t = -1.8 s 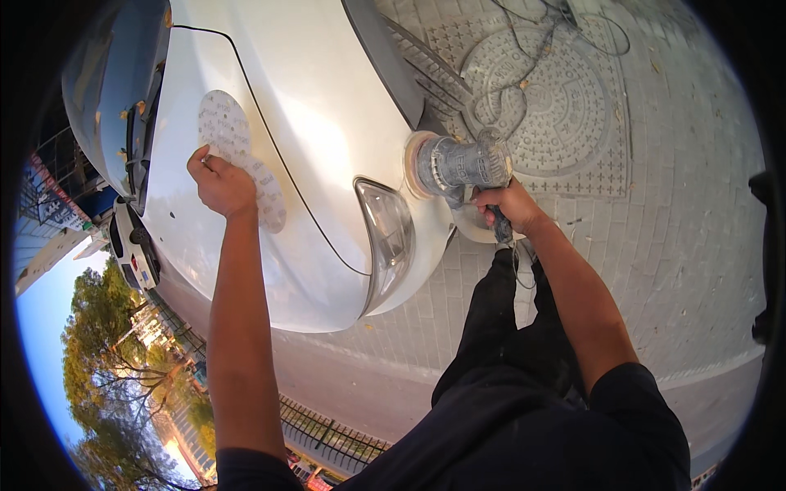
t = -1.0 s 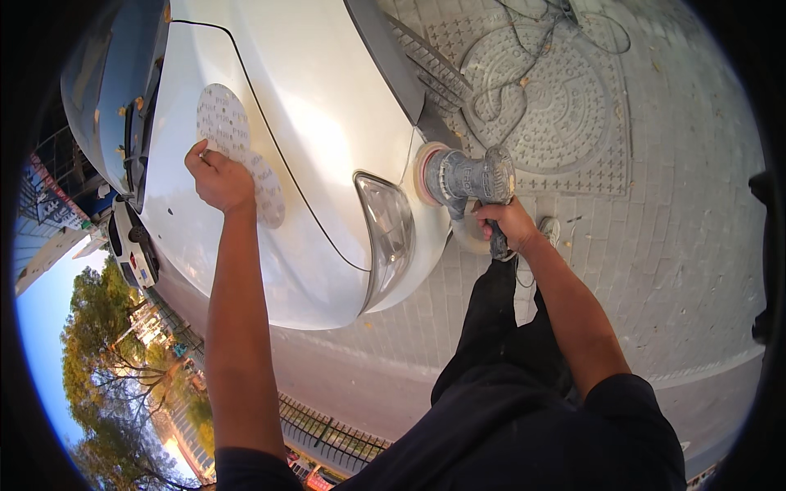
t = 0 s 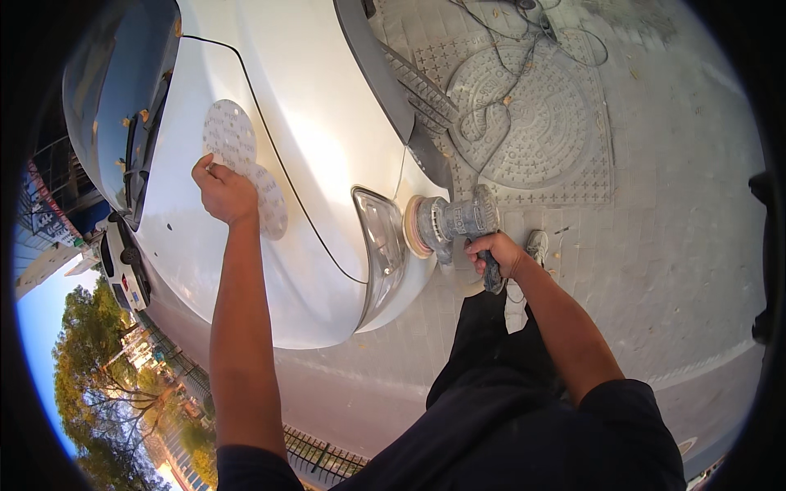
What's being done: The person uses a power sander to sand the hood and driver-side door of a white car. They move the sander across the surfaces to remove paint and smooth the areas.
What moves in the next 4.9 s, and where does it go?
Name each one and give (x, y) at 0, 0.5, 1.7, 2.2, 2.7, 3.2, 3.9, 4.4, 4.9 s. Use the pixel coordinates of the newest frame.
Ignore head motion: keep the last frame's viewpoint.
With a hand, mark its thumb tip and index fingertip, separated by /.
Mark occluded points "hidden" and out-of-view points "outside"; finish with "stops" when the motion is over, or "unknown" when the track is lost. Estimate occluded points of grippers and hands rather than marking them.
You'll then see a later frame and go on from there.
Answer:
gray orbital power sander: (452, 221) (543, 240) hidden hidden hidden hidden hidden hidden hidden
bunch of perforated sanding discs: (244, 166) (265, 156) (483, 160) outside outside hidden hidden hidden hidden
left hand: (213, 165)/(210, 156) (229, 161)/(222, 152) (441, 133)/(437, 120) outside unknown
right hand: (468, 249)/(469, 251) (546, 270)/(545, 269) (715, 84)/(711, 76) unknown

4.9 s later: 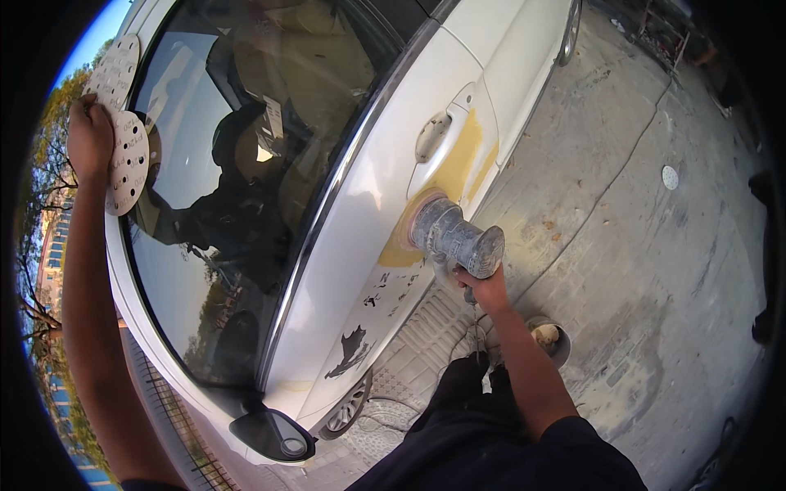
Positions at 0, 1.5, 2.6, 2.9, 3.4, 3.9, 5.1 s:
gray orbital power sander: (453, 237) (458, 232) (449, 246) (450, 251) (450, 254) (450, 249) (441, 271)
right hand: (456, 275)/(460, 263) (464, 269)/(469, 250) (454, 280)/(469, 256) (455, 284)/(471, 262) (453, 286)/(475, 266) (453, 284)/(477, 262) (443, 303)/(461, 281)

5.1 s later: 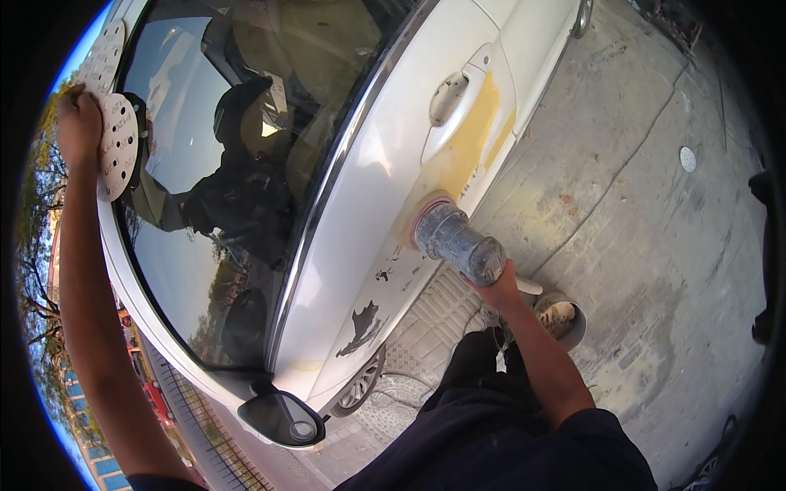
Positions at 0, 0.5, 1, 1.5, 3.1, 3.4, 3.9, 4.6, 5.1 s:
gray orbital power sander: (457, 242) (446, 250) (450, 250) (447, 251) (482, 254) (532, 239) (547, 204) (542, 184) (536, 191)
bunch of perforated sanding discs: (112, 110) (110, 112) (109, 113) (107, 113) hidden (250, 290) (497, 295) (486, 240) (502, 264)
right hand: (459, 276)/(478, 253) (456, 282)/(463, 265) (456, 281)/(463, 264) (451, 290)/(466, 263) (488, 288)/(491, 275) (542, 263)/(541, 261) (548, 221)/(547, 222) (543, 190)/(546, 192) (533, 217)/(532, 214)

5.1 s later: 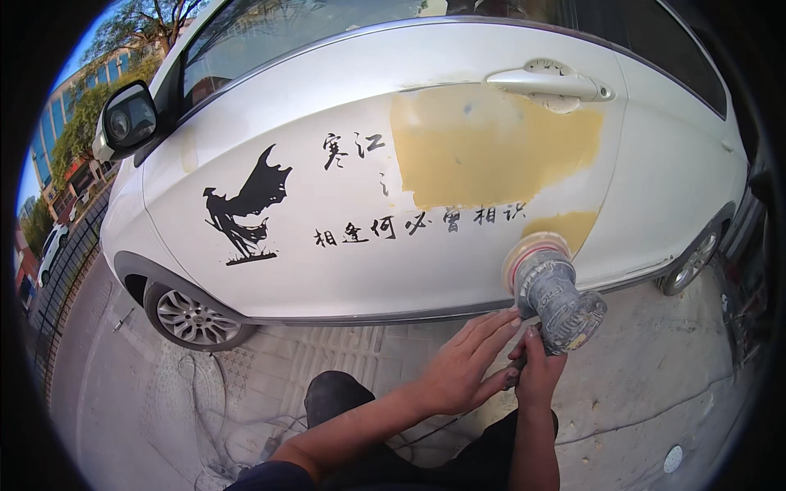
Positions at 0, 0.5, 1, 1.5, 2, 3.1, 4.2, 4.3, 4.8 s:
gray orbital power sander: (556, 298) (405, 192) (415, 173) (402, 167) (425, 163) (508, 145) (519, 141) (536, 142) (517, 141)
bunch of perforated sanding discs: (429, 384) (418, 417) stops
left hand: (506, 368)/(512, 314) (443, 237)/(361, 179) (455, 205)/(374, 147) (445, 201)/(361, 145) (465, 202)/(384, 139) (554, 194)/(489, 117) (572, 182)/(508, 108) (585, 183)/(525, 107) (571, 180)/(501, 105)
right hand: (528, 327)/(527, 327) (394, 258)/(405, 239) (406, 238)/(419, 215) (395, 233)/(409, 213) (413, 224)/(431, 207) (488, 201)/(523, 187) (509, 191)/(549, 168) (520, 192)/(555, 166) (515, 185)/(540, 167)

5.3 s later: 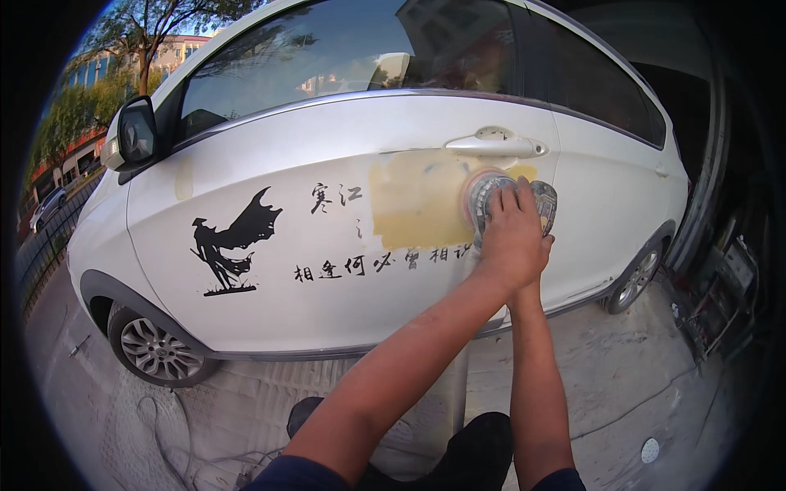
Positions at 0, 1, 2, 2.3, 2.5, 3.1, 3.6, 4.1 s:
gray orbital power sander: (512, 204) (450, 228) (461, 225) (463, 259) (468, 237) (481, 226) (482, 234) (472, 243)
left hand: (544, 236)/(514, 179) (480, 267)/(435, 214) (497, 261)/(454, 208) (494, 290)/(454, 239) (503, 271)/(462, 218) (514, 262)/(475, 208) (514, 267)/(476, 214) (506, 279)/(467, 226)
right hand: (512, 232)/(508, 214) (449, 269)/(439, 266) (480, 260)/(461, 251) (487, 283)/(461, 271) (494, 270)/(467, 258) (511, 262)/(477, 250) unknown

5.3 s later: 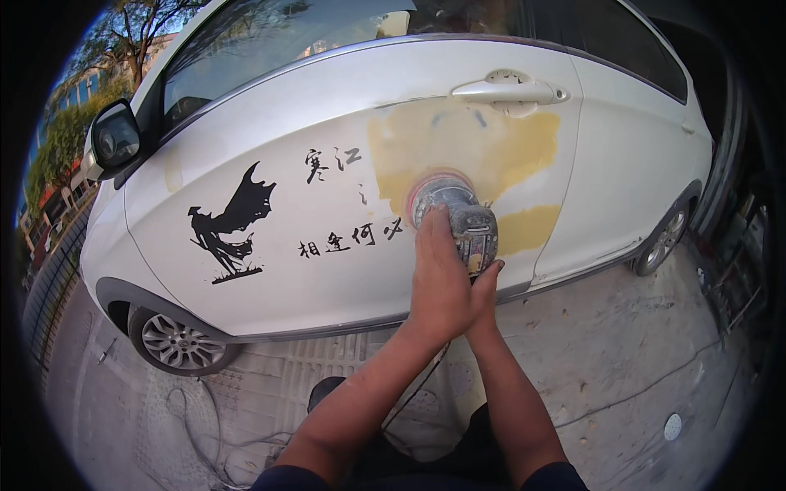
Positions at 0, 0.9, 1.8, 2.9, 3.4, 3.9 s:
gray orbital power sander: (457, 222) (424, 248) (401, 249) (435, 258) (460, 247) (458, 257)
left hand: (490, 271)/(440, 213) (455, 293)/(402, 239) (434, 291)/(375, 244) (466, 297)/(414, 245) (486, 291)/(442, 233) (486, 296)/(441, 238)
right hand: (494, 260)/(456, 251) (425, 292)/(417, 285) (395, 301)/(399, 298) (440, 295)/(430, 292) (493, 285)/(459, 272) (496, 291)/(460, 277)

